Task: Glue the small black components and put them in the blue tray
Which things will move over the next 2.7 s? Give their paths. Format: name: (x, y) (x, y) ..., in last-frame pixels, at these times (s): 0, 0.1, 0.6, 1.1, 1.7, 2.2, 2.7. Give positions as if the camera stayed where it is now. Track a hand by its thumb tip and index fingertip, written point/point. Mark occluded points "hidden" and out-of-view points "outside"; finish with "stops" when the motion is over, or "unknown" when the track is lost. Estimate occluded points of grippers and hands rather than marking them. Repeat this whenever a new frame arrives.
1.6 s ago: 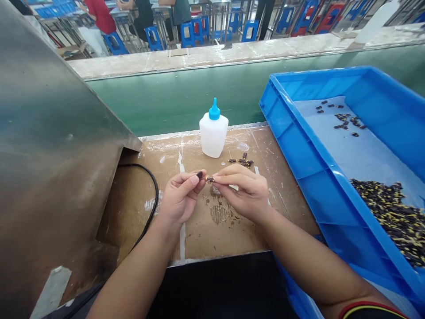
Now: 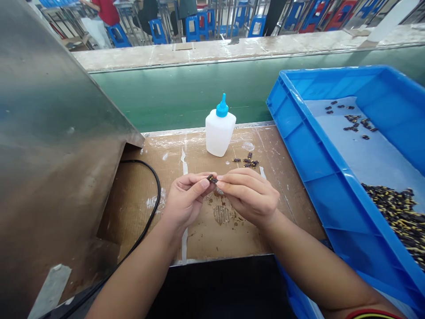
left hand: (212, 181)/(208, 180) (212, 181)/(208, 180) (213, 181)/(211, 181) (212, 179)/(212, 177) (211, 183)/(211, 174) (209, 181)/(212, 178) (212, 182)/(216, 173)
right hand: (221, 186)/(217, 188) (222, 186)/(217, 188) (222, 185)/(215, 187) (222, 182)/(213, 184) (220, 182)/(215, 183) (216, 186)/(212, 188) (220, 178)/(218, 176)

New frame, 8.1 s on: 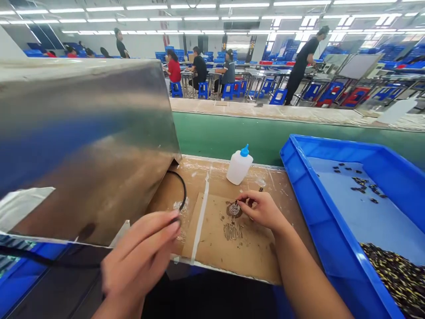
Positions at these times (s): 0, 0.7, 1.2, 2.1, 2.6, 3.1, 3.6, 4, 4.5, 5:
small black cap piece: hidden (223, 183) (220, 182) (228, 187) (230, 187) (231, 188) stops
small black and yellow component: (236, 202) (239, 202) (241, 201) (236, 191) stops
left hand: (181, 226)/(188, 222) (224, 183)/(222, 185) (220, 182)/(217, 185) (228, 186)/(224, 189) (230, 187)/(227, 190) (231, 188)/(228, 190) (231, 188)/(229, 191) (232, 191)/(229, 193) (232, 192)/(233, 190) (232, 193)/(234, 191)
right hand: (240, 202)/(237, 203) (242, 201)/(238, 203) (244, 201)/(242, 203) (238, 196)/(236, 191) stops

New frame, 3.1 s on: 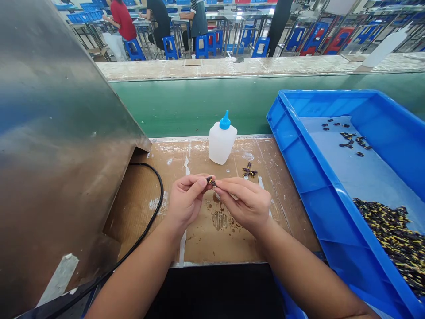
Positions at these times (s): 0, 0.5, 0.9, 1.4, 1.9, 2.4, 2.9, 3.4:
small black cap piece: (209, 180) (210, 180) (212, 179) (212, 178) (213, 178) (215, 181) (215, 179) (221, 183)
small black and yellow component: (213, 183) (214, 184) (214, 183) (215, 180) (215, 180) (217, 183) (219, 179) (223, 183)
left hand: (209, 181)/(206, 183) (209, 181)/(207, 184) (211, 182)/(209, 184) (212, 183)/(213, 181) (212, 184)/(215, 181) (213, 186)/(217, 180) (212, 185)/(217, 182) (218, 185)/(219, 191)
right hand: (219, 189)/(214, 187) (219, 189)/(214, 187) (221, 188)/(214, 186) (222, 187)/(215, 184) (223, 187)/(216, 184) (223, 190)/(218, 191) (228, 180)/(221, 175) (228, 178)/(218, 171)

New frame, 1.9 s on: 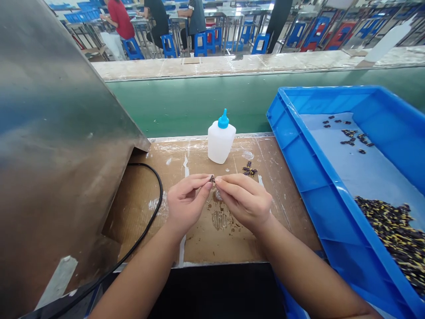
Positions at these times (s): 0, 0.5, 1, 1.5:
small black cap piece: (212, 178) (213, 181) (214, 179) (220, 183)
small black and yellow component: (214, 180) (216, 183) (218, 179) (222, 183)
left hand: (211, 184)/(213, 182) (211, 186)/(215, 180) (211, 185)/(216, 182) (216, 185)/(218, 191)
right hand: (222, 187)/(214, 184) (222, 190)/(216, 192) (226, 180)/(220, 175) (226, 178)/(217, 171)

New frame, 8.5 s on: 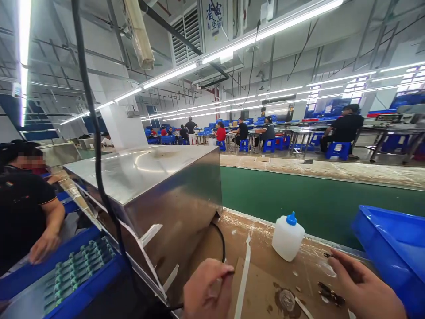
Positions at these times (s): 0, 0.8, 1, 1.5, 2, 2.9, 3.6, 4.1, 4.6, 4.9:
small black cap piece: (232, 272) (252, 231) (256, 234) (258, 235) (259, 236) (264, 241) (273, 247) (274, 253) (277, 254) (278, 255)
small black and yellow component: (327, 255) (305, 271) (294, 283) (292, 288) (292, 288) (294, 279) (287, 257) (283, 259) stops
left hand: (233, 271)/(239, 264) (251, 231)/(252, 231) (255, 236)/(256, 234) (255, 236)/(258, 234) (257, 237)/(259, 235) (267, 245)/(265, 241) (275, 250)/(268, 250) (274, 254)/(267, 254) (278, 256)/(271, 256) (279, 258)/(273, 256)
right hand: (332, 259)/(330, 256) (308, 270)/(302, 268) (298, 282)/(291, 282) (298, 290)/(289, 287) (296, 288)/(289, 287) (301, 281)/(298, 280) (290, 263)/(287, 257) (288, 267)/(284, 263) stops

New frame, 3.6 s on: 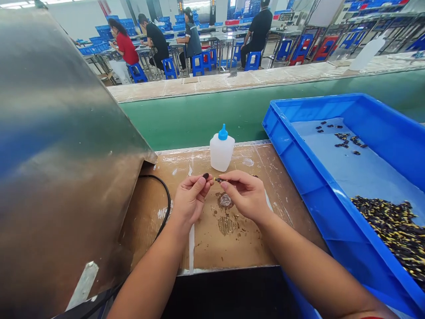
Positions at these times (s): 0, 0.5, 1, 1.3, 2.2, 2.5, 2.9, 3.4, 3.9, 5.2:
small black cap piece: (206, 176) (208, 182) (210, 182) (211, 182) (213, 182) (214, 182) (216, 180) (215, 183) stops
left hand: (207, 180)/(203, 180) (207, 183)/(203, 185) (210, 185)/(205, 187) (212, 186)/(206, 186) (214, 185)/(208, 186) (214, 186)/(210, 185) (214, 188)/(215, 183) stops
right hand: (222, 184)/(219, 179) (221, 189)/(217, 189) (221, 189)/(216, 188) (221, 190)/(217, 189) (222, 189)/(217, 189) (223, 188)/(218, 188) (225, 189)/(219, 188) (223, 194)/(218, 190) stops

